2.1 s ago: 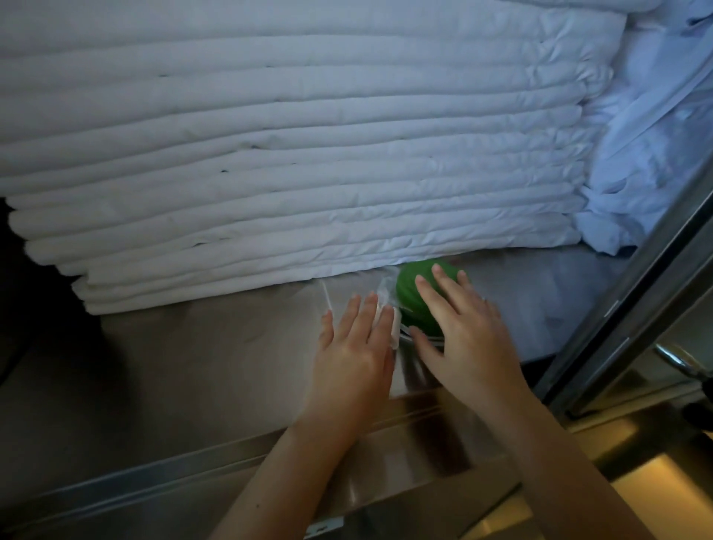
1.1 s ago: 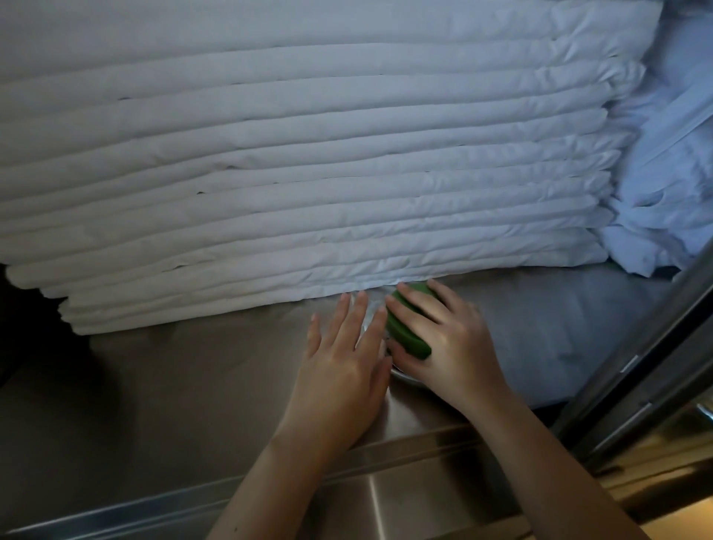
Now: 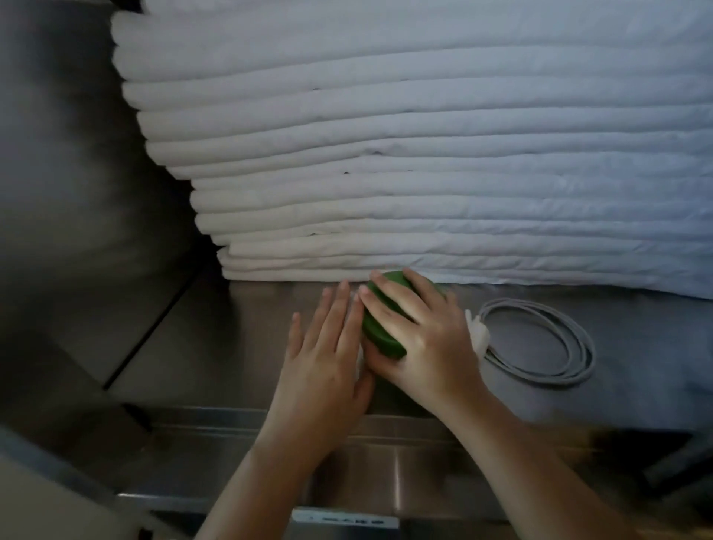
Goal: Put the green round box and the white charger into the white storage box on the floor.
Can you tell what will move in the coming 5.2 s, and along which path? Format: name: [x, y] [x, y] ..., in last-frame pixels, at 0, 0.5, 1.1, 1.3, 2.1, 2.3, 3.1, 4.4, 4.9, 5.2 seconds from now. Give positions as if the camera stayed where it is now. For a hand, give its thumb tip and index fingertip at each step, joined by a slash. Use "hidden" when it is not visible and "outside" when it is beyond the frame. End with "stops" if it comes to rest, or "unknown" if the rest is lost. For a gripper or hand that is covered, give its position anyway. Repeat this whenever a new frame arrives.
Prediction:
green round box: [390, 314] [358, 344] [369, 341] stops
white charger with coiled cable: [524, 341] [524, 341] [524, 341] [524, 341] [524, 341] [524, 341] [524, 341] [524, 341] [518, 436] [519, 426]
left hand: [366, 368]/[354, 291] [359, 390]/[334, 317] [392, 396]/[378, 317] [411, 391]/[401, 316] [432, 400]/[432, 329] [452, 402]/[447, 326] [426, 454]/[419, 373] [428, 468]/[416, 381] [436, 488]/[415, 384] [430, 476]/[412, 377]
right hand: [364, 334]/[368, 288] [335, 362]/[341, 310] [381, 375]/[403, 307] [409, 379]/[435, 311] [439, 385]/[462, 315] [438, 391]/[459, 321] [431, 442]/[438, 364] [435, 447]/[411, 380] [439, 460]/[417, 398] [444, 445]/[426, 392]

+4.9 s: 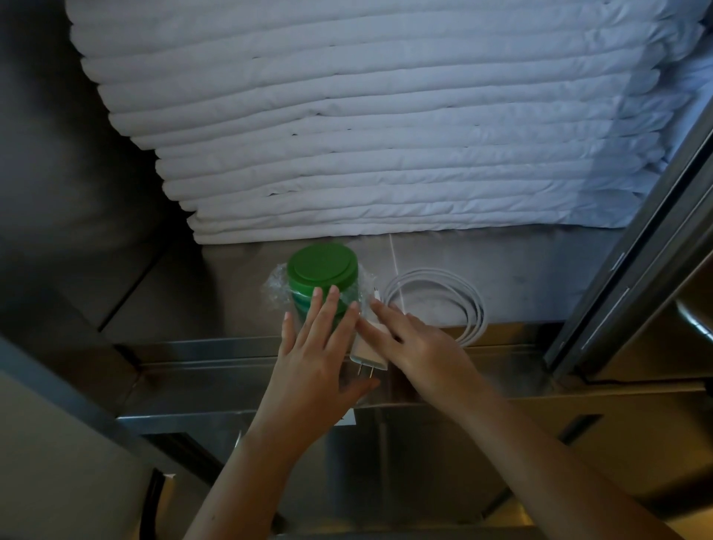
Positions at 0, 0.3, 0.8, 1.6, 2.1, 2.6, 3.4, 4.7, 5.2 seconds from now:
green round box: [322, 276] [322, 276] [322, 276] [322, 276] [326, 283] [325, 298] [287, 334] outside hidden
white charger with coiled cable: [421, 312] [422, 306] [409, 283] [409, 271] [420, 301] [420, 318] [399, 369] hidden hidden
left hand: [377, 377]/[356, 299] [373, 370]/[354, 294] [376, 329]/[349, 254] [350, 315]/[336, 256] [351, 336]/[335, 275] [331, 359]/[327, 287] [307, 370]/[286, 314] unknown
right hand: [383, 362]/[361, 312] [386, 349]/[368, 307] [410, 294]/[392, 260] [427, 231]/[424, 206] [442, 263]/[418, 252] [442, 275]/[419, 267] [413, 317]/[398, 302] outside outside

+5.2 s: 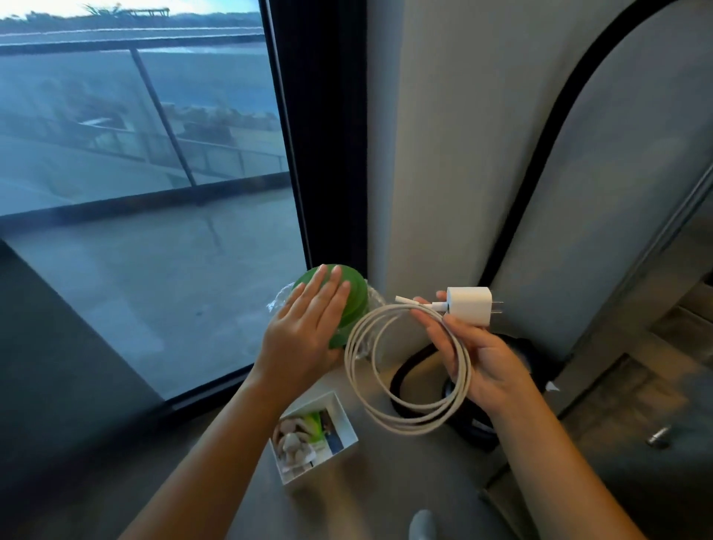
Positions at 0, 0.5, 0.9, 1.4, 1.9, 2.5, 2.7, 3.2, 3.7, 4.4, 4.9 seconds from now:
green round box: [336, 301] [293, 244] [268, 260] [266, 339] [271, 386] [282, 413] [288, 418] [288, 418] [285, 418] [284, 422] [296, 420]
white charger with coiled cable: [416, 355] [362, 199] [306, 230] [287, 340] [291, 402] [304, 427] [310, 429] [319, 423] [313, 425] [313, 430] [314, 434]
left hand: [351, 340]/[337, 286] [307, 263]/[291, 231] [280, 267]/[265, 250] [273, 346]/[263, 332] [277, 392]/[270, 380] [286, 423]/[280, 409] [292, 425]/[285, 414] [292, 425]/[285, 414] [290, 426]/[281, 414] [288, 435]/[280, 418] [298, 432]/[293, 415]
right hand: [441, 319]/[427, 294] [369, 232]/[356, 221] [323, 259]/[311, 250] [304, 339]/[296, 330] [303, 385]/[294, 379] [318, 408]/[309, 403] [322, 412]/[315, 408] [325, 411]/[322, 403] [329, 427]/[316, 417] [322, 445]/[307, 431] [323, 444]/[316, 419]

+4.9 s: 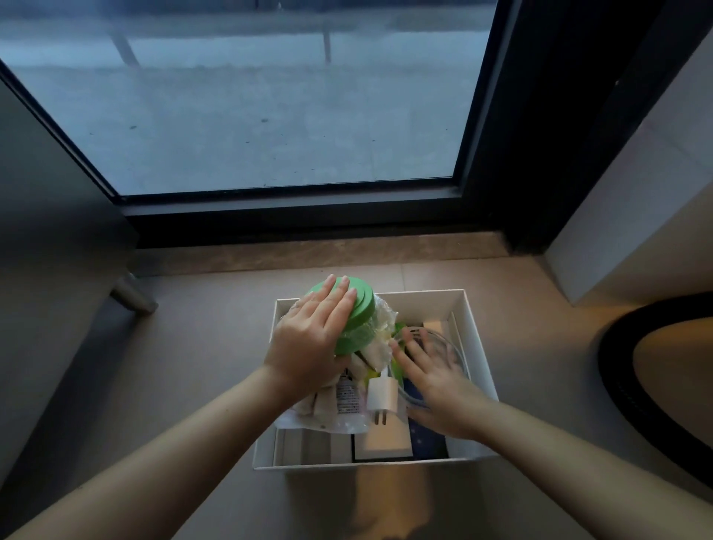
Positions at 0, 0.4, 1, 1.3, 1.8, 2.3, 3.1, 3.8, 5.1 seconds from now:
green round box: [349, 313] [383, 324] [403, 345] [400, 351] [419, 352] [424, 350] [425, 358] [434, 351] [434, 351]
left hand: [345, 347]/[343, 297] [384, 354]/[385, 306] [408, 372]/[423, 337] [403, 379]/[423, 347] [381, 380]/[400, 335] [355, 370]/[365, 334] [344, 381]/[360, 337] [344, 387]/[356, 345] [364, 454]/[369, 381]
right hand: [399, 404]/[400, 335] [420, 374]/[429, 304] [393, 397]/[407, 283] [381, 395]/[401, 284] [403, 379]/[399, 301] [411, 375]/[402, 310] [407, 384]/[410, 320] [399, 392]/[405, 328] [383, 455]/[375, 370]

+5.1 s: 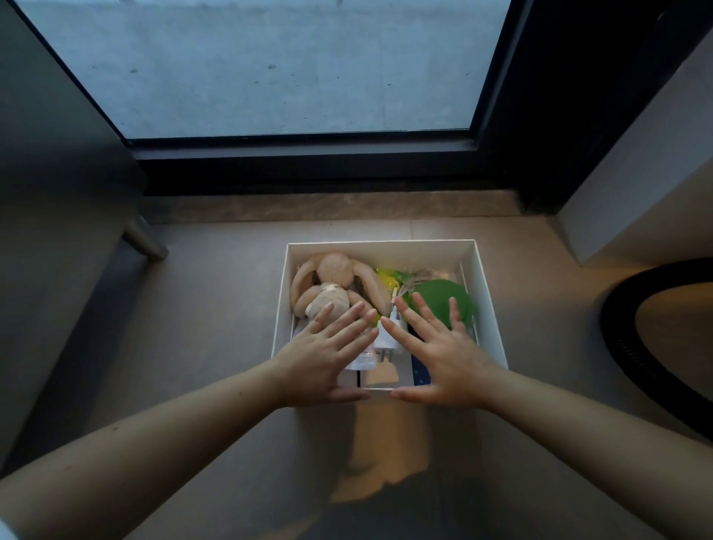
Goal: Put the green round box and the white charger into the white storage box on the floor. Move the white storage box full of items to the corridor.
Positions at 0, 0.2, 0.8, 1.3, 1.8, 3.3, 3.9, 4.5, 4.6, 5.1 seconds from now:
green round box: [437, 312] [437, 312] [437, 312] [437, 312] [437, 312] [437, 312] [437, 312] [437, 312] [437, 312] [444, 290]
white charger with coiled cable: [396, 323] [396, 323] [396, 323] [396, 323] [396, 323] [396, 323] [396, 323] [396, 323] [396, 323] [416, 253]
white storage box: [388, 323] [390, 312] [392, 304] stops
left hand: [370, 386]/[376, 322] [371, 371]/[374, 309] [377, 359]/[382, 297] [362, 356]/[371, 315] [315, 334]/[320, 311] [271, 329]/[289, 328] [272, 329]/[284, 330] [269, 331]/[285, 331] [270, 331]/[285, 331] [272, 323]/[284, 324]
right hand: [387, 388]/[384, 311] [390, 373]/[389, 297] [393, 363]/[393, 288] [404, 362]/[390, 300] [452, 336]/[428, 295] [500, 312]/[497, 319] [502, 311]/[501, 316] [500, 314]/[501, 317] [502, 315]/[501, 316] [508, 311]/[504, 315]

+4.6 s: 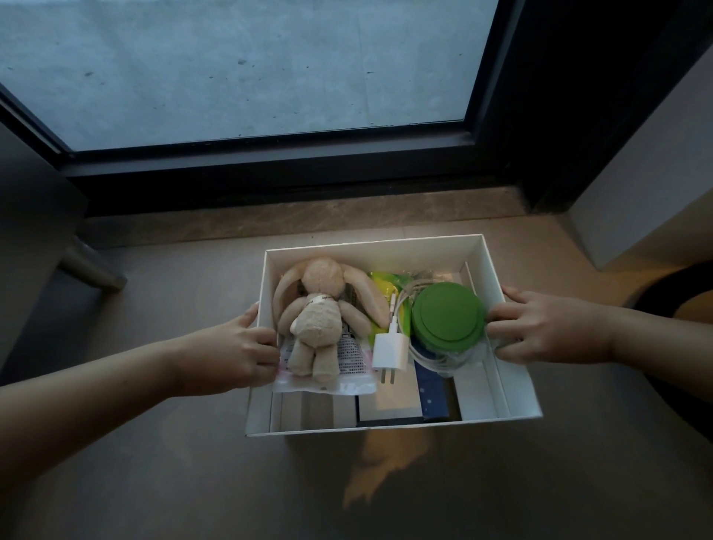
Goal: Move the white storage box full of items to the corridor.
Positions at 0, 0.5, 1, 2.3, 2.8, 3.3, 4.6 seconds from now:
green round box: [448, 320] [448, 319] [459, 291] hidden hidden hidden hidden
white charger with coiled cable: [401, 338] [403, 338] [406, 314] hidden hidden hidden hidden
white storage box: [384, 337] [384, 337] [383, 313] hidden hidden hidden hidden
left hand: [240, 380]/[258, 380] [242, 371]/[256, 373] [219, 342]/[230, 351] unknown
right hand: [518, 344]/[520, 348] [526, 339]/[523, 348] [555, 307]/[545, 324] unknown

